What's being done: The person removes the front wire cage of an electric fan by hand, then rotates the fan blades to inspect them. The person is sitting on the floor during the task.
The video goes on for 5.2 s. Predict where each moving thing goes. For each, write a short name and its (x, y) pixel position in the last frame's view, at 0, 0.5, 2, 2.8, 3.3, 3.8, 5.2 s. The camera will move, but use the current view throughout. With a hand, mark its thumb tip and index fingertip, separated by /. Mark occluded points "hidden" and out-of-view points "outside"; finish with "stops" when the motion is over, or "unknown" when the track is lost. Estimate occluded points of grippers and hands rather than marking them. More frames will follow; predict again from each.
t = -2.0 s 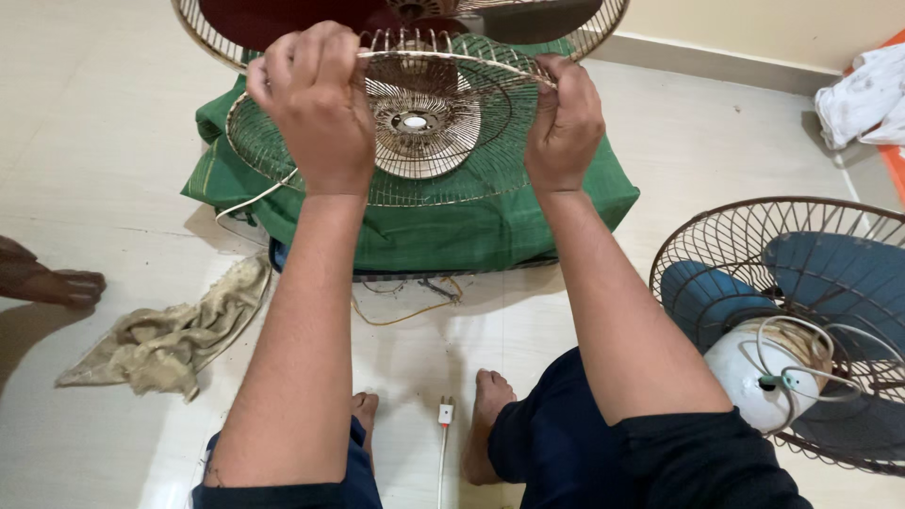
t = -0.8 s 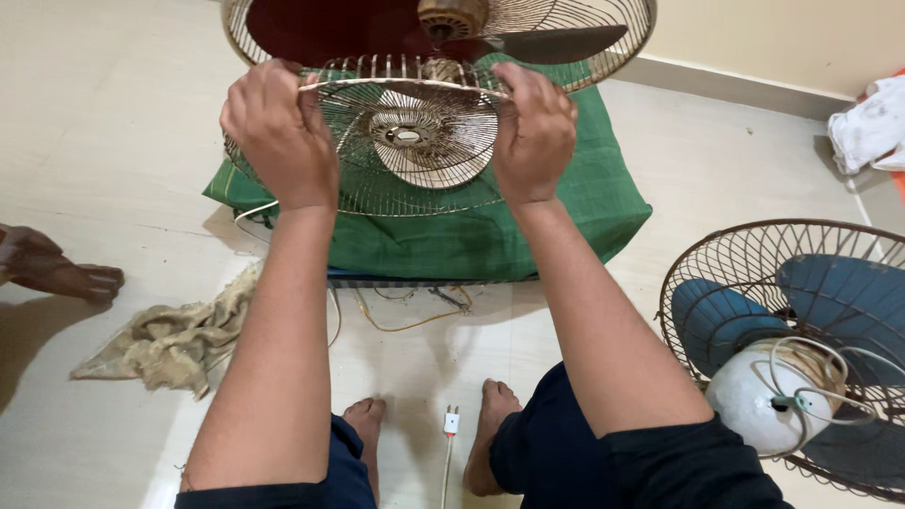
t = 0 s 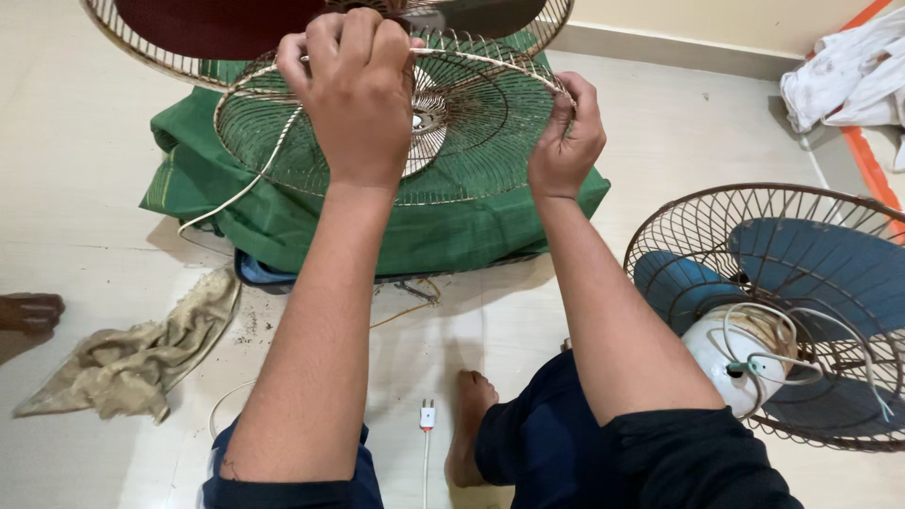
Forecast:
round wire front fan cage: (414, 120) (446, 115) (356, 129) (316, 134) (304, 137) (317, 132) (383, 125)
left hand: (407, 38)/(398, 39) (443, 45)/(443, 39) (274, 53)/(264, 67) (176, 92)/(169, 84) (142, 101)/(142, 100) (175, 86)/(167, 85) (350, 62)/(347, 58)
right hand: (564, 89)/(559, 77) (582, 99)/(577, 91) (475, 80)/(478, 60) (394, 82)/(389, 43) (360, 80)/(352, 45) (397, 78)/(392, 43) (530, 82)/(530, 75)

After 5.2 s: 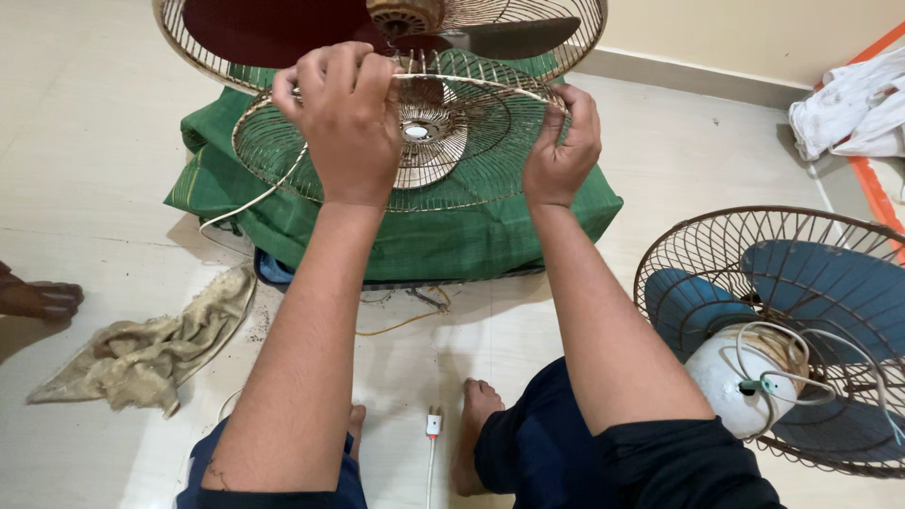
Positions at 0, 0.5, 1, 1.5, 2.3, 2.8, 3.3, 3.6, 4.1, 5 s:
round wire front fan cage: (414, 131) (383, 132) (359, 138) (350, 141) (304, 147) (293, 151) (330, 146) (357, 138) (388, 133) (440, 133)
left hand: (389, 72)/(386, 68) (313, 75)/(304, 79) (271, 82)/(262, 91) (247, 93)/(247, 97) (128, 128)/(143, 136) (112, 132)/(123, 138) (179, 105)/(186, 116) (244, 96)/(239, 89) (322, 73)/(310, 78) (361, 102)/(321, 79)
right hand: (556, 95)/(555, 88) (498, 92)/(501, 76) (464, 86)/(466, 70) (446, 76)/(448, 63) (326, 91)/(324, 60) (302, 103)/(301, 72) (393, 104)/(385, 70) (455, 96)/(451, 67) (487, 96)/(504, 79) (625, 117)/(599, 101)

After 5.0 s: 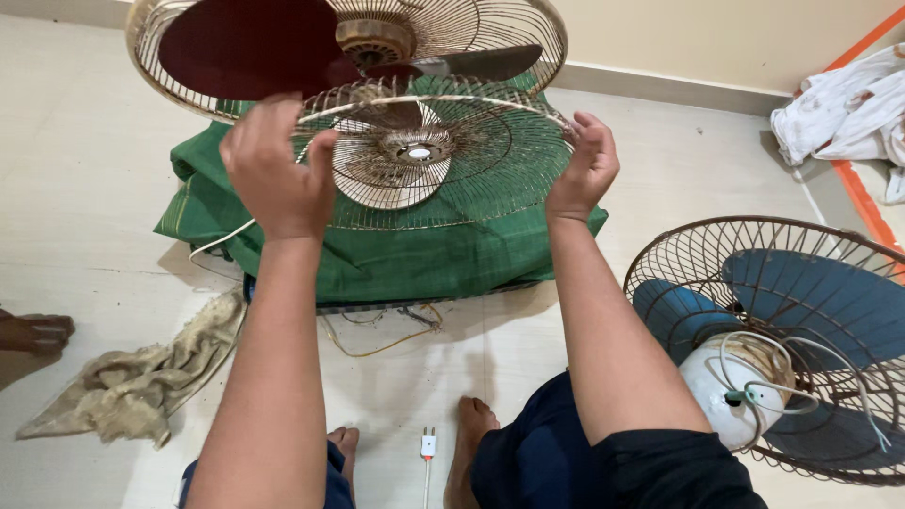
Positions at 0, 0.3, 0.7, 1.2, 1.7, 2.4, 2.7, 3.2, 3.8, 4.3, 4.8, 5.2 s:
round wire front fan cage: (419, 153) (407, 158) (395, 161) (385, 164) (380, 168) (397, 165) (388, 173) (387, 169) (384, 171) (379, 170) (387, 166) (393, 167)
left hand: (336, 127)/(300, 105) (275, 116)/(278, 130) (217, 132)/(239, 179) (224, 109)/(229, 116) (335, 107)/(308, 98) (325, 124)/(291, 100) (356, 109)/(328, 99) (309, 110)/(286, 104) (385, 125)/(333, 88) (362, 108)/(339, 98) (317, 104)/(287, 91) (396, 111)/(359, 84)
right hand: (600, 132)/(576, 117) (599, 140)/(549, 146) (584, 106)/(542, 124) (551, 84)/(521, 109) (572, 110)/(533, 126) (566, 72)/(542, 99) (566, 77)/(546, 102) (572, 104)/(537, 124) (555, 89)/(538, 95) (562, 132)/(534, 138) (567, 90)/(551, 101) (574, 121)/(550, 133)

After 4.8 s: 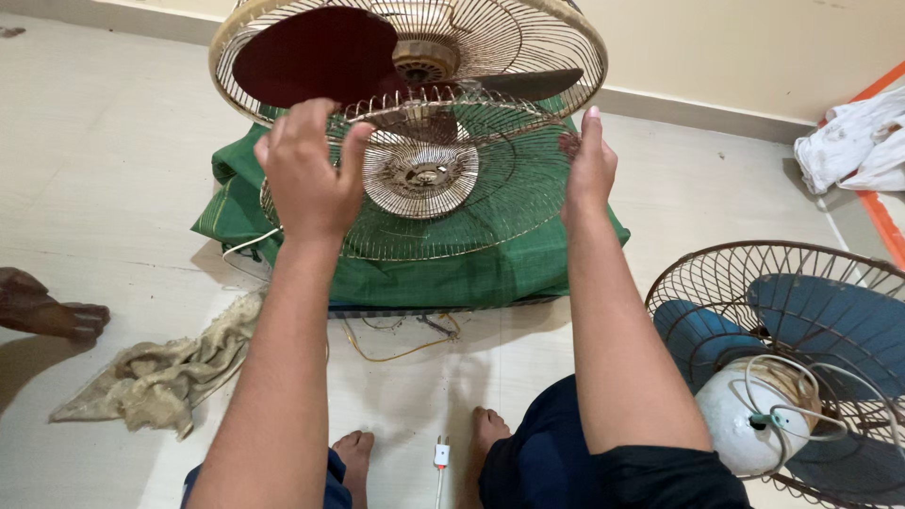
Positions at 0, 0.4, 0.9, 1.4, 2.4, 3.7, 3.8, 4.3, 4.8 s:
left hand: (366, 117)/(337, 104) (438, 125)/(404, 99) (354, 109)/(336, 108) (412, 116)/(382, 98) (366, 113)/(340, 95) (433, 127)/(399, 100) (434, 127)/(404, 104) (381, 108)/(368, 104) (400, 114)/(370, 93)
right hand: (596, 110)/(578, 120) (600, 139)/(575, 151) (588, 109)/(559, 121) (592, 115)/(566, 127) (582, 138)/(567, 145) (584, 139)/(560, 143) (586, 146)/(564, 147) (595, 134)/(554, 156) (584, 134)/(550, 153)

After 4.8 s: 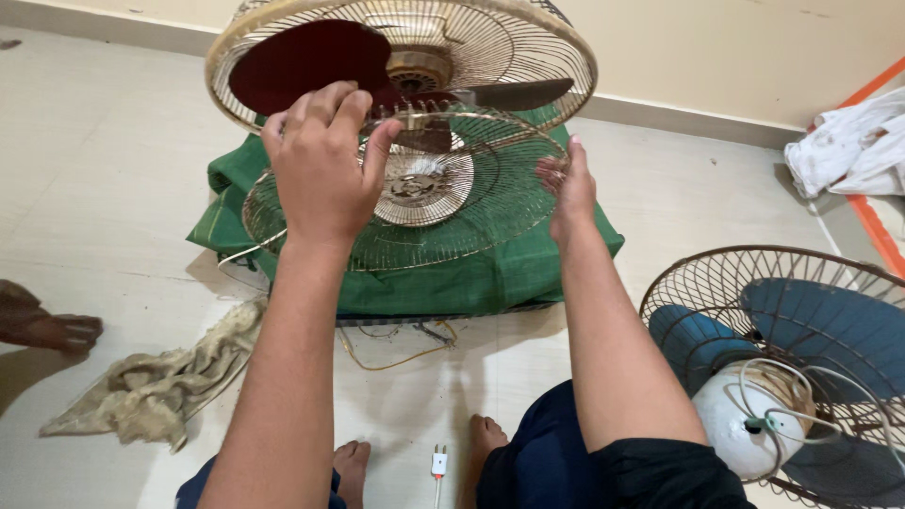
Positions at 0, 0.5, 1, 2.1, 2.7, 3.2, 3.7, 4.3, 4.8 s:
left hand: (392, 121)/(363, 102) (392, 126)/(365, 114) (361, 130)/(339, 116) (362, 125)/(345, 122) (356, 128)/(341, 124) (358, 127)/(341, 124) (367, 129)/(349, 125) (374, 131)/(356, 125) (358, 130)/(341, 126)
right hand: (577, 138)/(544, 157) (577, 150)/(532, 167) (583, 135)/(557, 145) (579, 138)/(552, 147) (727, 71)/(703, 127) outside unknown

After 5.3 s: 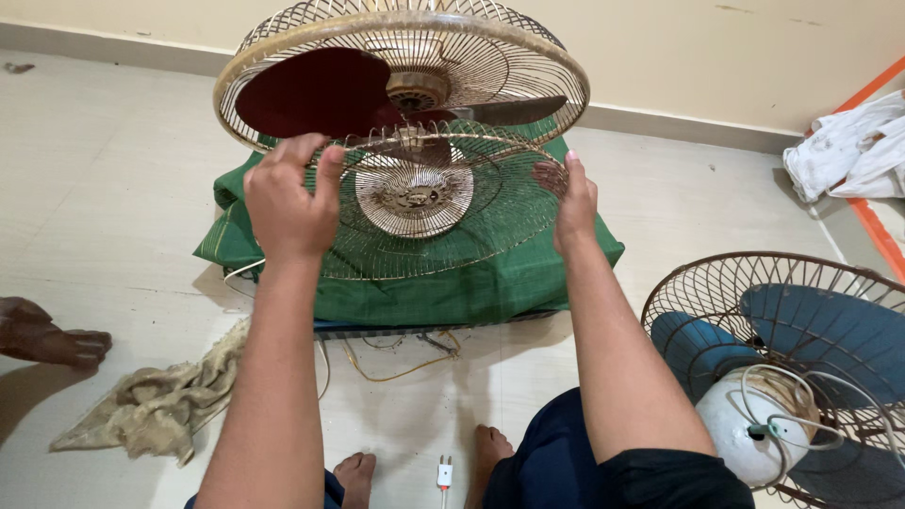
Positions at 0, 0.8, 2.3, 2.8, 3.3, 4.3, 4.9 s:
left hand: (341, 143)/(324, 141) (353, 143)/(341, 152) (343, 135)/(334, 142) (399, 137)/(366, 134) (360, 138)/(343, 139) (391, 137)/(367, 143) (314, 150)/(315, 163)
right hand: (572, 156)/(541, 164) (578, 163)/(534, 176) (576, 161)/(538, 169) (575, 164)/(541, 167) (577, 158)/(532, 171) (576, 167)/(527, 181) (570, 147)/(527, 161)

